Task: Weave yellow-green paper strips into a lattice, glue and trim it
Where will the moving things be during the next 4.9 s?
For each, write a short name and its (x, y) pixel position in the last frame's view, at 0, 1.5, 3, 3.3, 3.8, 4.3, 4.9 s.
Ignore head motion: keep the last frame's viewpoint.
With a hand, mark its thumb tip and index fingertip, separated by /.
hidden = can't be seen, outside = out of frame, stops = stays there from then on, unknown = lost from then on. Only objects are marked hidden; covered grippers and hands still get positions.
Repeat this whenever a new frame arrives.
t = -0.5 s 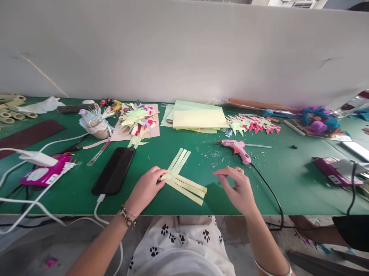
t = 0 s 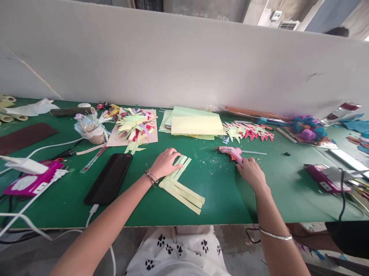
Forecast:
pink hot glue gun: (233, 153) (196, 154) (193, 157) (195, 155) (199, 152) (202, 149) (204, 147)
left hand: (183, 165)/(182, 157) (154, 193)/(157, 198) stops
right hand: (238, 164)/(241, 164) (201, 165)/(205, 157) (201, 164)/(201, 158) (203, 161)/(203, 155) (207, 158)/(207, 153) (210, 156)/(210, 150) (211, 154)/(212, 149)

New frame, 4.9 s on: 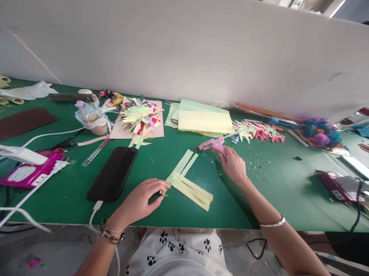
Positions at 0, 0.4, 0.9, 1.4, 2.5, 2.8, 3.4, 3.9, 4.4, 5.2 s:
pink hot glue gun: (213, 146) (253, 150) (257, 163) stops
left hand: (162, 195)/(166, 198) (165, 194)/(166, 197) (185, 168)/(186, 168) (173, 180)/(177, 178) (169, 179)/(176, 181) (169, 179)/(176, 181) (172, 179)/(175, 180) (171, 178)/(176, 179) (170, 179)/(175, 181) (176, 187)/(181, 173)
right hand: (221, 154)/(222, 148) (251, 160)/(256, 162) (192, 172)/(188, 159) (191, 153)/(187, 155) (191, 155)/(187, 155) (191, 154)/(190, 157) (194, 171)/(180, 175) (198, 164)/(183, 165) (202, 157)/(188, 157) (206, 155)/(195, 152)

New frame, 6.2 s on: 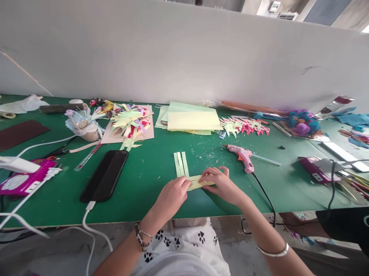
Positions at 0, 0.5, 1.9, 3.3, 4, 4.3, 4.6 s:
pink hot glue gun: (242, 155) (242, 155) (214, 178) (234, 176) (253, 175) (252, 160) (251, 165)
left hand: (183, 189)/(189, 189) (190, 181)/(186, 186) (181, 183)/(185, 185) (181, 182)/(185, 187) (181, 182)/(185, 187) (181, 182)/(185, 186) (187, 185)/(188, 183)
right hand: (204, 184)/(200, 184) (221, 167)/(215, 165) (219, 190)/(224, 179) (246, 188)/(244, 178) (260, 188)/(264, 179) (252, 171)/(260, 165) (194, 189)/(195, 171)

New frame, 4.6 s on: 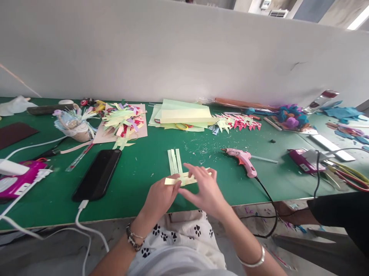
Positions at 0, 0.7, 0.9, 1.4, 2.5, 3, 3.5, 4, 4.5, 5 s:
left hand: (179, 181)/(181, 179) (182, 192)/(182, 184) (180, 196)/(182, 188) stops
right hand: (186, 184)/(187, 166) (202, 167)/(198, 169) (209, 172)/(206, 171) (208, 175)/(204, 174) (214, 177)/(207, 170) (192, 192)/(184, 185) (199, 189)/(192, 183) (195, 192)/(190, 183) (207, 188)/(202, 181) (215, 184)/(210, 180)

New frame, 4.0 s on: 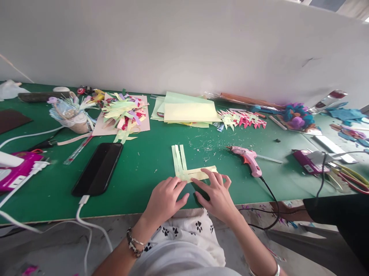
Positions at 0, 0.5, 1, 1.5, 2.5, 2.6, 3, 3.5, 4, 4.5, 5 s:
pink hot glue gun: (247, 157) (247, 157) (247, 157) (247, 157) (246, 155) (245, 155) (245, 154) (225, 159) (207, 164) (210, 164) (222, 165)
left hand: (186, 192)/(186, 185) (185, 192)/(186, 185) (186, 192)/(187, 185) (185, 191)/(186, 182) (179, 167)/(179, 181) (178, 167)/(179, 180) (176, 169)/(180, 175) (173, 169)/(178, 172) stops
right hand: (199, 189)/(194, 180) (211, 185)/(206, 178) (220, 182)/(214, 178) (200, 171)/(196, 169) (243, 159)/(254, 155) (245, 159)/(252, 158) (250, 162)/(252, 163) (225, 170)/(233, 163) (211, 176)/(216, 167) (218, 175)/(220, 167) (229, 176)/(231, 168)

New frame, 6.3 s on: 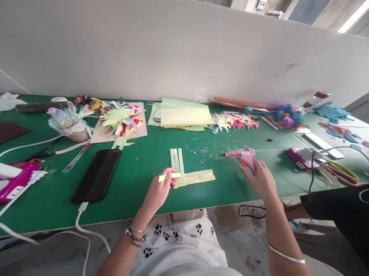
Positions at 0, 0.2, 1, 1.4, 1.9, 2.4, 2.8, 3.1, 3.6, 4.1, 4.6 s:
pink hot glue gun: (243, 156) (230, 144) (225, 149) stops
left hand: (171, 171)/(177, 175) (171, 171)/(177, 174) (181, 183)/(180, 178) (176, 184)/(180, 181) stops
right hand: (240, 165)/(246, 162) (229, 153)/(235, 151) (187, 166)/(184, 168) (207, 167)/(203, 165) (206, 168)/(203, 168) (207, 167)/(204, 167) (187, 189)/(186, 175) (188, 189)/(186, 178) (203, 184)/(200, 176) (209, 180)/(205, 175) (211, 177)/(208, 174)

